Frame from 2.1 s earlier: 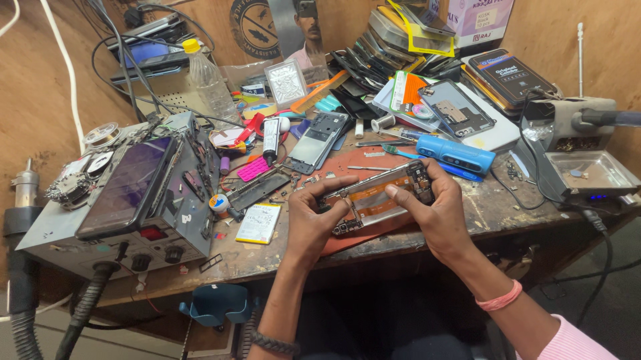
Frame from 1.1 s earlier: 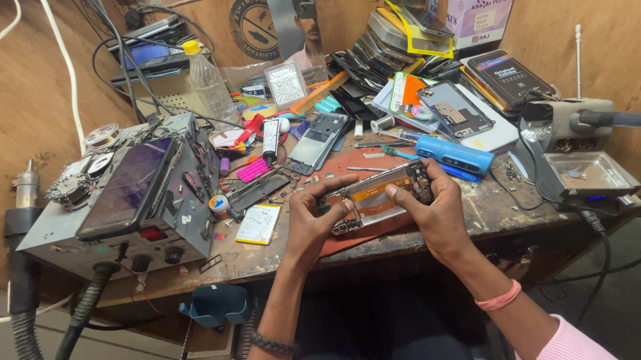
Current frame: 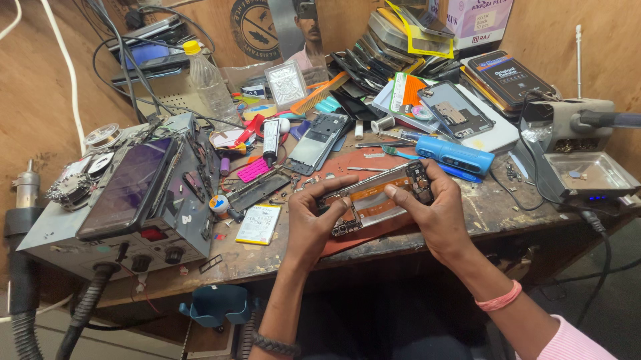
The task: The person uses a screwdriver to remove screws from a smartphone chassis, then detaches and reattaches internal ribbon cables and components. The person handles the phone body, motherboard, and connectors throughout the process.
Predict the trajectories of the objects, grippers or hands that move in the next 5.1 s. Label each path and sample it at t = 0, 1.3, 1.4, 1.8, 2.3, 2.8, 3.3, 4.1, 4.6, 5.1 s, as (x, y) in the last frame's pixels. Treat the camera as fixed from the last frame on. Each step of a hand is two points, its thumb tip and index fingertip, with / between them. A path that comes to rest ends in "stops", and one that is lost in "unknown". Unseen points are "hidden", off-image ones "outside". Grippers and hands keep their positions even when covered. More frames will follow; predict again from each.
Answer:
opened smartphone chassis: (379, 198) (377, 200) (377, 199) (379, 197) (378, 197) (378, 198) (378, 197) (383, 225) (374, 203) (374, 201)
orange ribbon cable: (377, 190) (375, 191) (375, 190) (377, 187) (376, 187) (376, 189) (376, 190) (389, 221) (392, 209) (390, 210)
left hand: (348, 201)/(355, 180) (350, 200)/(353, 182) (350, 198)/(353, 182) (344, 205)/(354, 179) (349, 199)/(355, 179) (349, 200)/(354, 180) (350, 199)/(353, 181) (361, 203)/(363, 172) (369, 184)/(352, 162) (373, 183)/(358, 167)
right hand: (390, 191)/(396, 171) (387, 191)/(393, 170) (387, 191)/(392, 169) (390, 187)/(396, 168) (389, 188)/(395, 168) (389, 189)/(395, 169) (391, 190)/(395, 168) (375, 221)/(367, 217) (380, 192)/(369, 189) (385, 189)/(371, 190)

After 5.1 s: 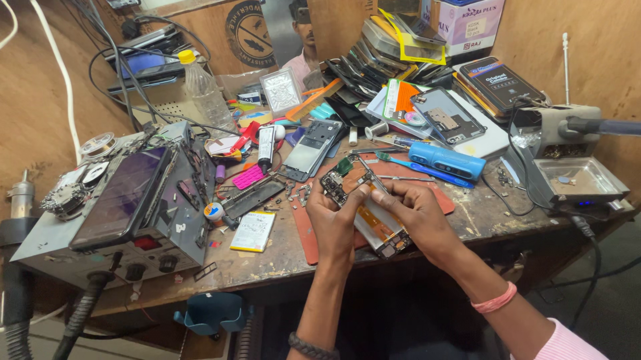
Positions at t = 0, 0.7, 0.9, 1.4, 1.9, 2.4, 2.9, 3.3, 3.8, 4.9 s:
opened smartphone chassis: (367, 205) (364, 205) (364, 205) (363, 207) (364, 207) (363, 207) (365, 204) (359, 183) stops
orange ribbon cable: (383, 213) (379, 215) (379, 214) (376, 217) (377, 217) (376, 217) (378, 213) (378, 187) (379, 190) (369, 192)
left hand: (364, 187)/(350, 171) (363, 183)/(349, 168) (363, 183)/(349, 167) (363, 184)/(348, 167) (365, 187)/(348, 169) (363, 188)/(348, 171) (366, 187)/(353, 171) (365, 168)/(356, 153) (361, 161)/(354, 144) (361, 163)/(352, 150)
right hand: (377, 193)/(363, 193) (375, 195)/(363, 190) (374, 196)/(363, 191) (374, 198)/(365, 196) (376, 198)/(366, 197) (375, 199)/(367, 199) (380, 197)/(367, 188) (385, 187)/(380, 172) (372, 168)/(366, 154) (371, 163)/(367, 150)

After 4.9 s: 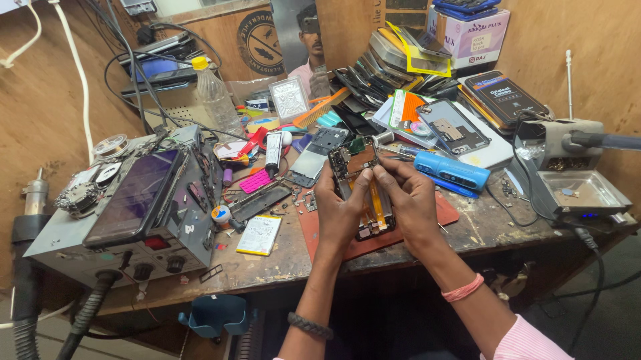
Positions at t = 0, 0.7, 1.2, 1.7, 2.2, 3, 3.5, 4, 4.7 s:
left hand: (369, 171)/(361, 158) (370, 173)/(363, 163) (367, 172)/(363, 165) stops

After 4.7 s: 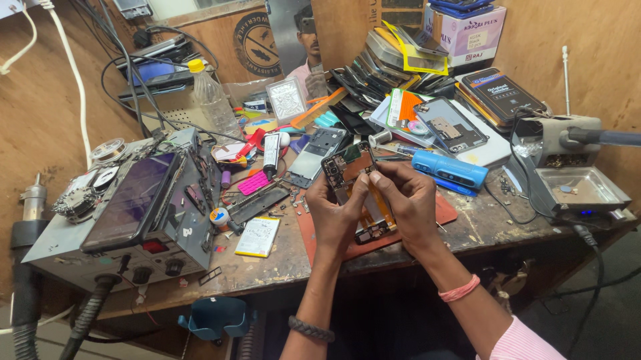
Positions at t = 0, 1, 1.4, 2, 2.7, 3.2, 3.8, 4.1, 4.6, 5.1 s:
opened smartphone chassis: (361, 192) (359, 192) (357, 193) (346, 185) (359, 189) stops
orange ribbon cable: (380, 201) (378, 200) (378, 202) (365, 186) (386, 169) (393, 193) (385, 199) stops
left hand: (366, 177)/(359, 170) (364, 173)/(360, 170) (359, 170)/(357, 167) (340, 163)/(340, 165) (355, 168)/(354, 168) (349, 167)/(353, 161) (350, 168)/(351, 160) (359, 173)/(352, 161) stops
right hand: (375, 177)/(370, 168) (374, 177)/(369, 167) (373, 178)/(364, 167) (401, 200)/(400, 200) (413, 178)/(408, 175) (387, 174)/(382, 168) (378, 180)/(380, 177) stops

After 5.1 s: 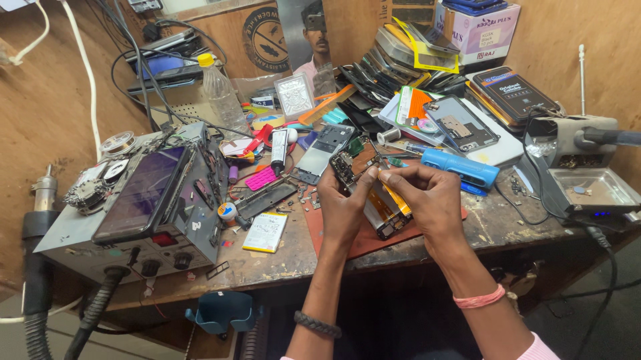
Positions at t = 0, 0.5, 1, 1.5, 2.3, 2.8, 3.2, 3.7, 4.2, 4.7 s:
opened smartphone chassis: (372, 188) (371, 188) (369, 188) (353, 195) (362, 188) (362, 188) (372, 188) stops
orange ribbon cable: (395, 194) (395, 196) (393, 197) (376, 207) (387, 198) stops
left hand: (374, 170)/(367, 159) (373, 169)/(366, 159) (372, 170)/(364, 161) (352, 169)/(345, 164) (364, 170)/(358, 164) (365, 168)/(359, 163) (371, 168)/(358, 153) (375, 171)/(366, 155) stops
right hand: (386, 177)/(385, 173) (386, 177)/(384, 173) (383, 177)/(381, 173) (363, 182)/(366, 179) (376, 177)/(376, 172) (377, 177)/(379, 174) (383, 167)/(378, 157) (386, 165)/(381, 161) (385, 169)/(379, 158) (384, 170)/(380, 159)

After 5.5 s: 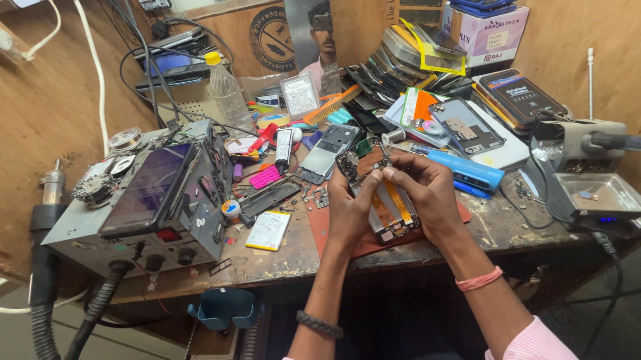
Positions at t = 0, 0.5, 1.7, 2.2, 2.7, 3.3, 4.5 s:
left hand: (378, 172)/(373, 159) (378, 171)/(372, 160) (376, 169)/(370, 160) (378, 169)/(373, 161) (388, 173)/(382, 163) (381, 171)/(377, 160) (362, 165)/(355, 161)

